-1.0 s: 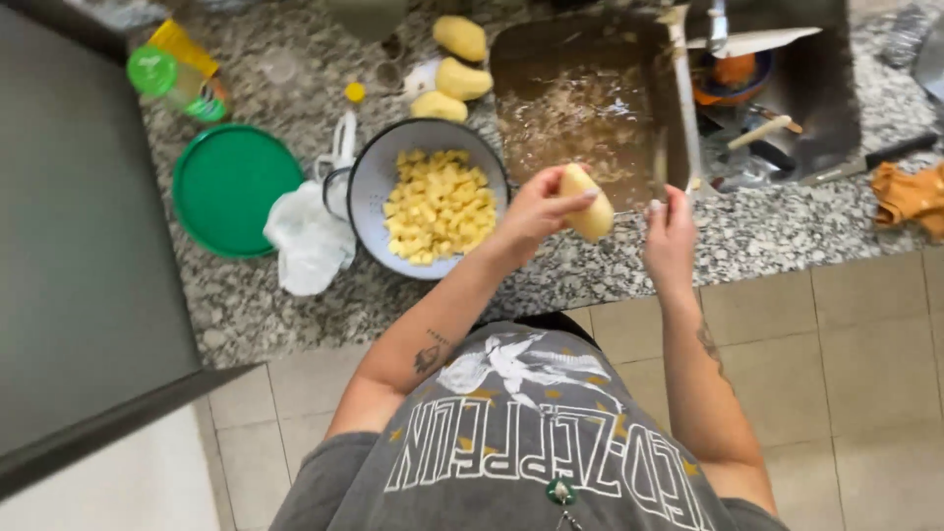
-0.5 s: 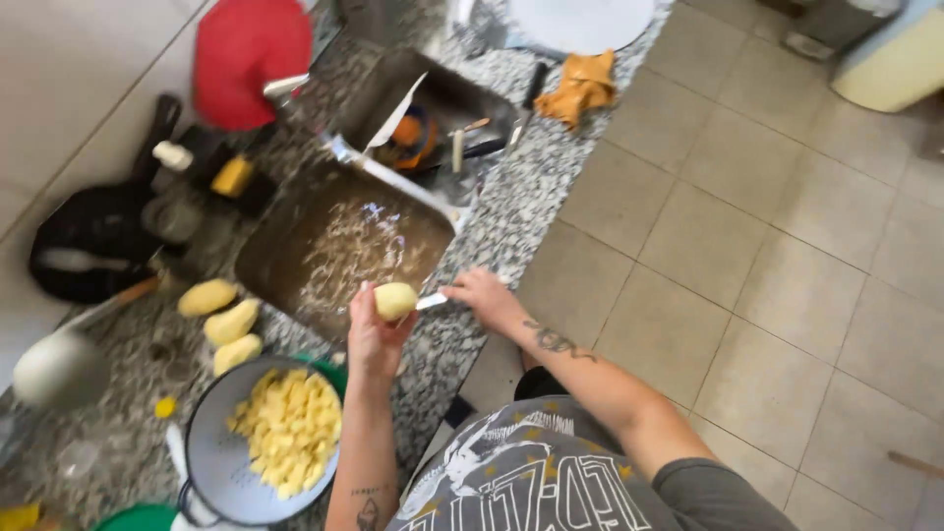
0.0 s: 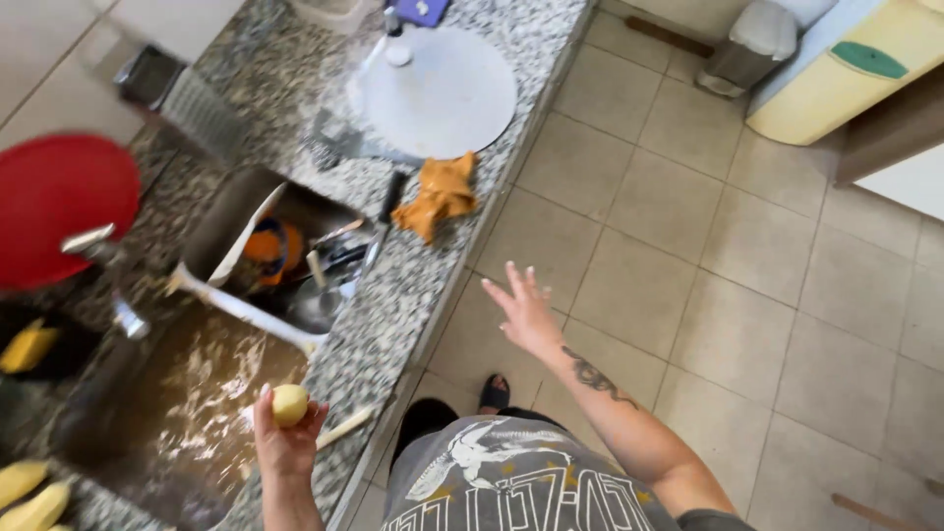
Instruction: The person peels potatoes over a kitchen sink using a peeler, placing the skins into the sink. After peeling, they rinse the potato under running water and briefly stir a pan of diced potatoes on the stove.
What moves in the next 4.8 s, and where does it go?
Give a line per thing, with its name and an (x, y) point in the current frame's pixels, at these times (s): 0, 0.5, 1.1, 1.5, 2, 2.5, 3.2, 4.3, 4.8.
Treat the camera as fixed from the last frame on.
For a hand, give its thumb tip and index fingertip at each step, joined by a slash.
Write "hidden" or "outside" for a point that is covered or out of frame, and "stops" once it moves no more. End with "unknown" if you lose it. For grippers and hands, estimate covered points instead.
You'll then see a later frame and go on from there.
peeled potato: (289, 404) (452, 113) outside outside outside outside outside stops
left hand: (271, 387)/(285, 388) (457, 99)/(423, 106) outside outside outside outside outside stops
right hand: (502, 321)/(483, 282) (673, 141)/(682, 108) outside outside outside outside outside outside outside

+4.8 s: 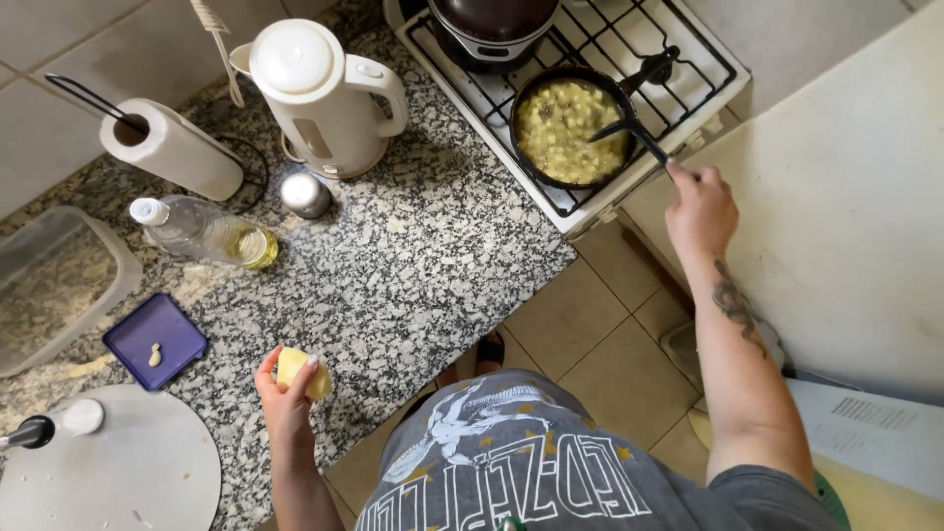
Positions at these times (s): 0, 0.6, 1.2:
peeled potato: (304, 373) (301, 369) outside
black slotted spatula with teal handle: (639, 133) (495, 225) hidden
left hand: (316, 357)/(279, 346) (294, 350)/(285, 350) outside
right hand: (687, 190)/(667, 161) (537, 255)/(538, 240) (342, 382)/(314, 374)

